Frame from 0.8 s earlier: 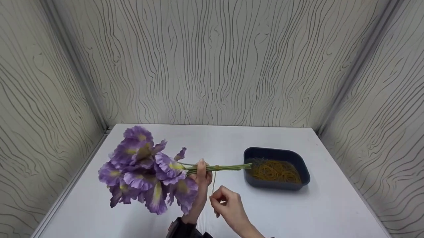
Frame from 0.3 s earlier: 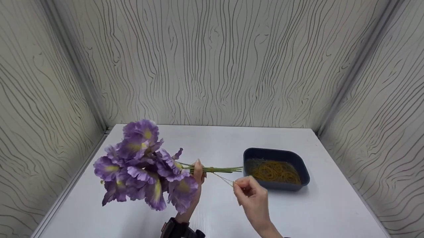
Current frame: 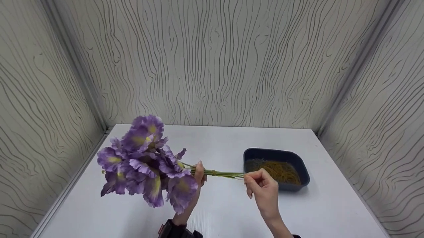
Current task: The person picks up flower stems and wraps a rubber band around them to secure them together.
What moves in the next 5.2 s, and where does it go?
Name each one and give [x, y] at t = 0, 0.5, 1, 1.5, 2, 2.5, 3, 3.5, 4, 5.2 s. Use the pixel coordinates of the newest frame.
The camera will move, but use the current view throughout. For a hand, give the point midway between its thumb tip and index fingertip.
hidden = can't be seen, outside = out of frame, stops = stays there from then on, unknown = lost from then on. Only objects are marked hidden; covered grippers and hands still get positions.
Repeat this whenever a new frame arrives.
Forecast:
bunch of purple irises: [156, 167] [155, 166] [155, 165] [156, 164] [158, 162] [164, 161] [175, 160] [189, 161] [199, 161] [221, 146]
yellow rubber band: [229, 176] [232, 176] [234, 177] [234, 177] [233, 180] [237, 183] [237, 186] [234, 190] [236, 194] [229, 188]
left hand: [208, 176] [210, 177] [209, 178] [209, 179] [209, 181] [213, 181] [219, 184] [227, 191] [230, 193] [235, 177]
right hand: [251, 183] [256, 182] [258, 182] [258, 180] [255, 179] [252, 180] [245, 181] [238, 181] [238, 183] [232, 193]

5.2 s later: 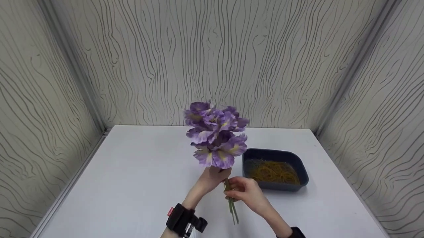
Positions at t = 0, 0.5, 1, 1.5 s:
bunch of purple irises: [219, 147] [225, 147] [223, 155] [222, 164]
yellow rubber band: [228, 188] [229, 188] [226, 193] [225, 199]
left hand: [233, 177] [235, 173] [233, 181] [232, 188]
right hand: [230, 194] [231, 195] [227, 201] [228, 208]

